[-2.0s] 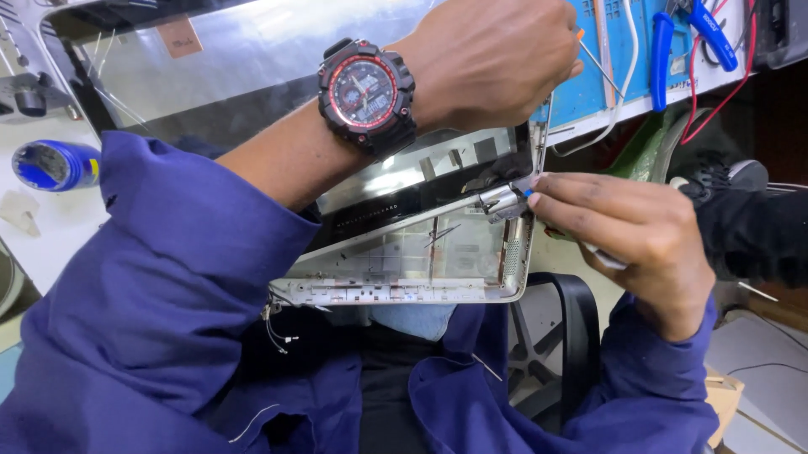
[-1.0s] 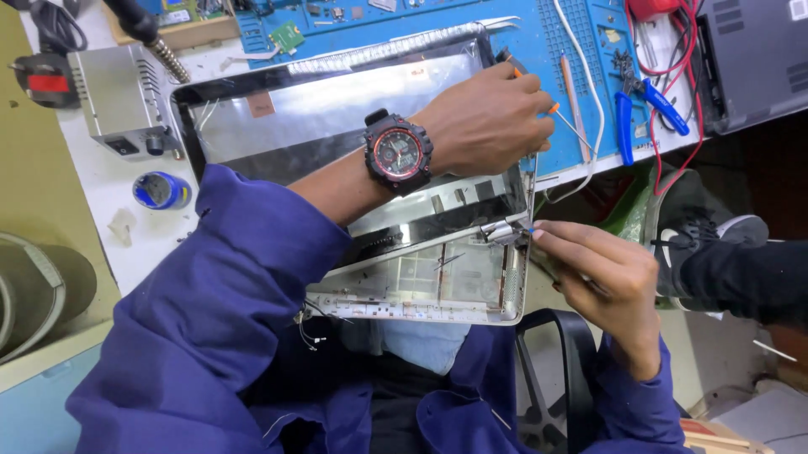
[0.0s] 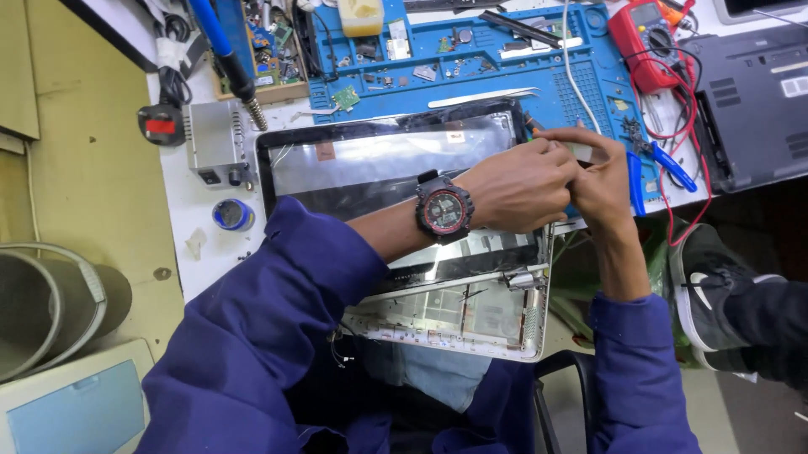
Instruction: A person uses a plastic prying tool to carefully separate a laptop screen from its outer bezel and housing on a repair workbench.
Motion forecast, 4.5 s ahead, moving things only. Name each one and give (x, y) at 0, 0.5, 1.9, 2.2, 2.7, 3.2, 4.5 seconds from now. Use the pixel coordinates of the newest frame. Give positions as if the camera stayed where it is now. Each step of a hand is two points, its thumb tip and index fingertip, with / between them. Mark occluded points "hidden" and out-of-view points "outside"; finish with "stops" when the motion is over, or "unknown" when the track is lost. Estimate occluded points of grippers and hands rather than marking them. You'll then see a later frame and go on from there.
flat prying tool with green and blue sticker: (579, 149) (572, 150) (454, 94) (453, 94) (441, 107) (421, 111) (434, 111)
black laptop screen bezel with glass: (401, 204) (401, 206) (429, 204) (427, 203) (425, 207) stops
left hand: (570, 214)/(551, 195) (563, 217)/(543, 202) (584, 216)/(564, 220) (580, 215)/(562, 221) (579, 210)/(563, 220) (596, 210)/(596, 216) (591, 222)/(573, 227)
right hand: (544, 142)/(534, 131) (559, 136)/(550, 130) (450, 97)/(441, 91) (450, 99)/(444, 93) (479, 93)/(443, 99) (428, 110)/(409, 109) (440, 111)/(425, 108)

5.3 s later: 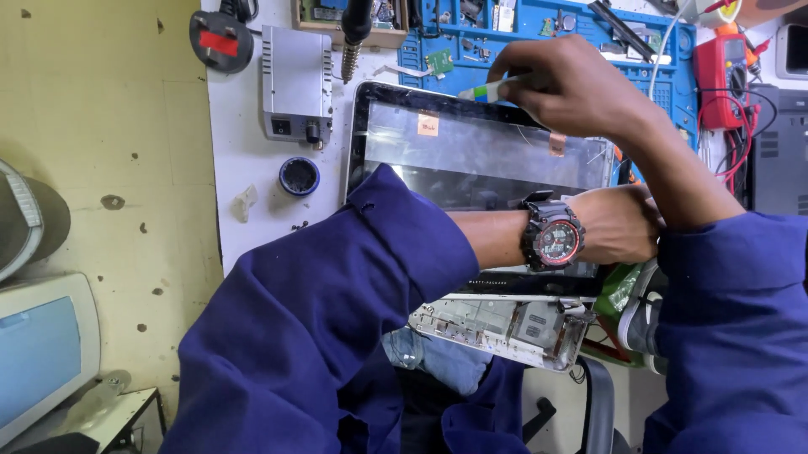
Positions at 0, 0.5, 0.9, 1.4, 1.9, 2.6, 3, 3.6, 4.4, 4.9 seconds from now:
flat prying tool with green and blue sticker: (502, 88) (486, 92) (482, 86) (466, 80) (595, 125) (591, 110) (581, 123) (574, 120) (599, 121) (702, 167)
black laptop screen bezel with glass: (477, 195) (477, 194) (477, 192) (476, 191) (482, 184) (498, 195) (508, 203) (505, 208) (513, 207) (545, 220)
right hand: (511, 86)/(497, 82) (513, 80)/(485, 86) (484, 90)/(473, 83) (502, 87)/(482, 78) (596, 137)/(581, 110) (589, 117)/(586, 100) (582, 125)/(575, 111) (578, 130)/(589, 135) (583, 90)/(605, 121) (640, 134)/(698, 170)

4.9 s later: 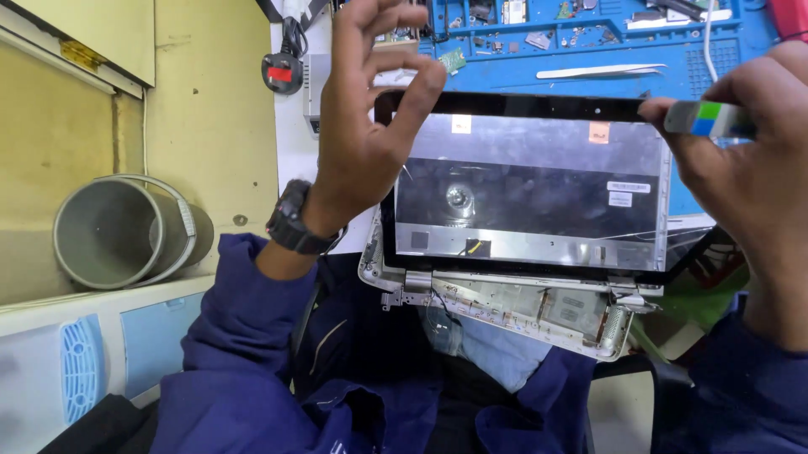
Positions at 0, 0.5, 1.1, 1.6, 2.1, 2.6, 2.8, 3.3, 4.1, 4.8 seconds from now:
flat prying tool with green and blue sticker: (726, 121) outside (636, 339) (619, 336) (613, 334) (611, 334) (609, 333) (605, 331) (605, 330) (595, 333)
black laptop screen bezel with glass: (528, 187) (572, 258) (538, 245) (528, 232) (525, 233) (529, 234) (523, 231) stops
left hand: (440, 73)/(407, 4) (392, 253)/(408, 248) (397, 246)/(401, 241) (375, 242)/(379, 244) (381, 243)/(385, 242) (375, 238)/(403, 234) (452, 318)/(450, 307) (493, 314)/(492, 314) (486, 316)/(488, 319) (490, 328)/(491, 320)
right hand: (644, 98)/(726, 126) (744, 275)/(802, 270) (628, 281)/(648, 317) (598, 298)/(633, 318) (589, 289)/(628, 323) (592, 287)/(628, 325) (593, 296)/(624, 327) (595, 299)/(618, 321) (623, 303)/(620, 322) (584, 295)/(613, 331)

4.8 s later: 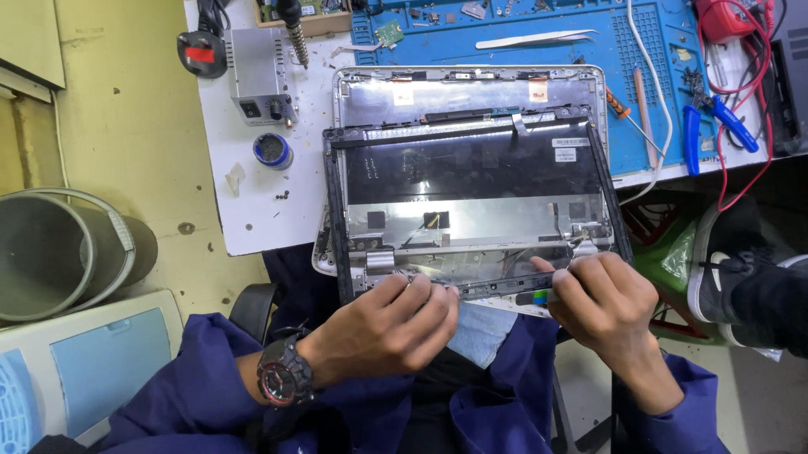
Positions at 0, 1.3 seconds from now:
flat prying tool with green and blue sticker: (550, 296) (533, 315)
left hand: (450, 303)/(451, 296) (428, 325)/(419, 319)

